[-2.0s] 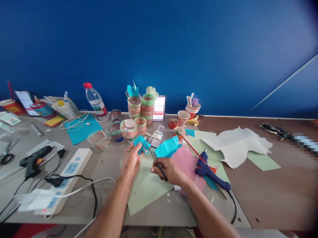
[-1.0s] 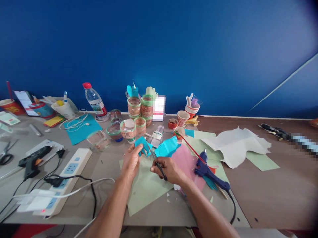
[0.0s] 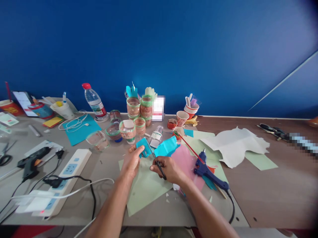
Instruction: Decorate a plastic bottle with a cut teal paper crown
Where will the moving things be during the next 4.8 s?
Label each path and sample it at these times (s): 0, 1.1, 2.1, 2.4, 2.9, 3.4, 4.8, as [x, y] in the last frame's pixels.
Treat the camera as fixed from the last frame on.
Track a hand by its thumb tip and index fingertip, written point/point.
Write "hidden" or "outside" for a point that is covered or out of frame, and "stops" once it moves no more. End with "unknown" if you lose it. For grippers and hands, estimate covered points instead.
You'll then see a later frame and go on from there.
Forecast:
black-handled scissors: [157, 161] [161, 154] [172, 152] [174, 151] [174, 149] [165, 154] [170, 151]
teal paper crown: [144, 146] [144, 145] [155, 147] [158, 150] [159, 151] [150, 146] [153, 150]
left hand: [145, 145]/[144, 148] [145, 144]/[144, 146] [158, 152]/[157, 146] [159, 155]/[159, 152] [158, 153]/[155, 155] [152, 149]/[150, 147] [153, 149]/[150, 151]
right hand: [148, 168]/[154, 170] [153, 158]/[157, 163] [160, 155]/[165, 144] [164, 153]/[168, 145] [163, 152]/[166, 147] [154, 159]/[158, 150] [160, 154]/[162, 149]

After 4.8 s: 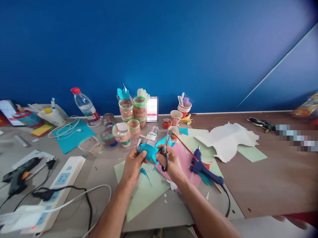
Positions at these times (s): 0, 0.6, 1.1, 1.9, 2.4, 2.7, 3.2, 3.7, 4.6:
black-handled scissors: [165, 152] [153, 163] [152, 165] [156, 159] [152, 164] [148, 166] [144, 174] [144, 176] [143, 178]
teal paper crown: [148, 152] [138, 145] [139, 145] [127, 143] [131, 144] [132, 143] [134, 144] [137, 146] [149, 150]
left hand: [147, 151]/[145, 153] [142, 147]/[138, 148] [143, 148]/[139, 149] [129, 145]/[128, 149] [130, 145]/[127, 148] [131, 145]/[128, 148] [131, 146]/[132, 148] [135, 146]/[133, 147] [145, 151]/[145, 152]
right hand: [155, 155]/[157, 150] [142, 169]/[147, 164] [142, 169]/[146, 165] [144, 167]/[149, 154] [144, 170]/[149, 157] [145, 178]/[149, 157] [146, 176]/[144, 174] [145, 172]/[146, 179] [155, 155]/[153, 150]

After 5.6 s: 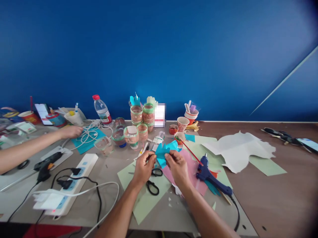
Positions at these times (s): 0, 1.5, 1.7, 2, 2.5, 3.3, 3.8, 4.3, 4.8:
teal paper crown: [161, 155] [163, 153] [163, 153] [163, 153] [163, 153] [166, 152] [168, 151] [168, 150] [165, 150]
cut plastic bottle top with green label: [131, 137] [131, 137] [132, 137] [133, 138] [133, 138] [136, 135] [154, 141] [150, 139] [147, 140]
left hand: [155, 155]/[155, 159] [134, 149]/[129, 142] [136, 148]/[129, 143] [138, 147]/[130, 141] [138, 146]/[131, 143] [141, 147]/[141, 142] [154, 154]/[155, 147] [151, 152]/[150, 147] [145, 153]/[150, 149]
right hand: [165, 154]/[168, 159] [166, 153]/[170, 159] [165, 153]/[170, 160] [166, 152]/[170, 159] [165, 153]/[168, 159] [170, 150]/[172, 154] [173, 149]/[175, 151] [173, 149]/[175, 152] [167, 150]/[170, 156]

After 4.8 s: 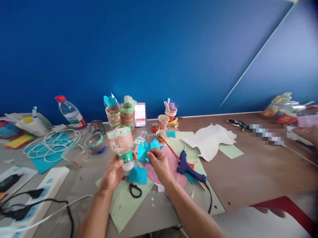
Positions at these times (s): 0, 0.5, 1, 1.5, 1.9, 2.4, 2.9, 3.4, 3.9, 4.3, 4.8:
teal paper crown: [146, 151] [141, 151] [134, 149] [139, 152] [139, 152] [132, 152] hidden hidden hidden hidden hidden
dark blue glue gun: [187, 167] [187, 167] [182, 164] [184, 163] [230, 152] [154, 142] [152, 147] stops
left hand: [123, 159]/[128, 153] [126, 160]/[131, 155] [123, 157]/[127, 151] [128, 161]/[132, 154] [127, 161]/[131, 154] [124, 158]/[126, 149] [126, 155]/[124, 150] stops
right hand: [148, 152]/[150, 157] [145, 152]/[144, 155] [181, 177]/[175, 177] [197, 178]/[188, 162] [216, 173]/[212, 157] [142, 156]/[141, 151] [142, 158]/[143, 158] [141, 158]/[144, 160] [141, 159]/[145, 162] [141, 158]/[146, 162] [142, 156]/[147, 162]

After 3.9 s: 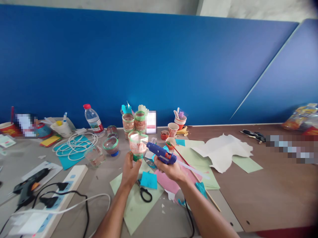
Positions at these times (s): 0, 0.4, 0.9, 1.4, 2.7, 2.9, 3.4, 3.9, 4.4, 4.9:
cut plastic bottle top with green label: [138, 145] [138, 145] [137, 145] [137, 145] [137, 145] [137, 145] [138, 146] [138, 145] [133, 144] [131, 145]
dark blue glue gun: [162, 154] [162, 154] [162, 153] [162, 151] [164, 151] [163, 152] [162, 152] [163, 150] [164, 148] [161, 151]
left hand: [141, 158]/[138, 151] [141, 158]/[137, 150] [141, 158]/[137, 151] [140, 157]/[137, 151] [139, 158]/[138, 151] [140, 158]/[138, 152] [142, 158]/[139, 152] [141, 158]/[139, 152] [136, 157]/[137, 149] [133, 157]/[136, 151]
right hand: [154, 161]/[158, 165] [154, 160]/[158, 166] [155, 159]/[159, 165] [155, 157]/[161, 164] [157, 159]/[157, 161] [156, 159]/[157, 160] [154, 160]/[156, 162] [155, 156]/[159, 160] [159, 155]/[157, 151] [164, 161]/[161, 152]

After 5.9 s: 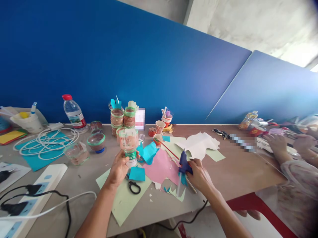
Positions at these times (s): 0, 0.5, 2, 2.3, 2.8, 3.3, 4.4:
teal paper crown: [140, 149] [142, 150] [148, 135] [152, 133] [150, 135] stops
cut plastic bottle top with green label: [129, 144] [132, 145] [133, 144] [137, 146] [140, 147] stops
left hand: [129, 156]/[133, 151] [132, 158]/[135, 152] [134, 155]/[135, 148] [137, 157]/[137, 151] [140, 158]/[140, 151] stops
right hand: [190, 171]/[187, 164] [187, 174]/[183, 166] [152, 138]/[153, 143] [155, 137]/[156, 141] stops

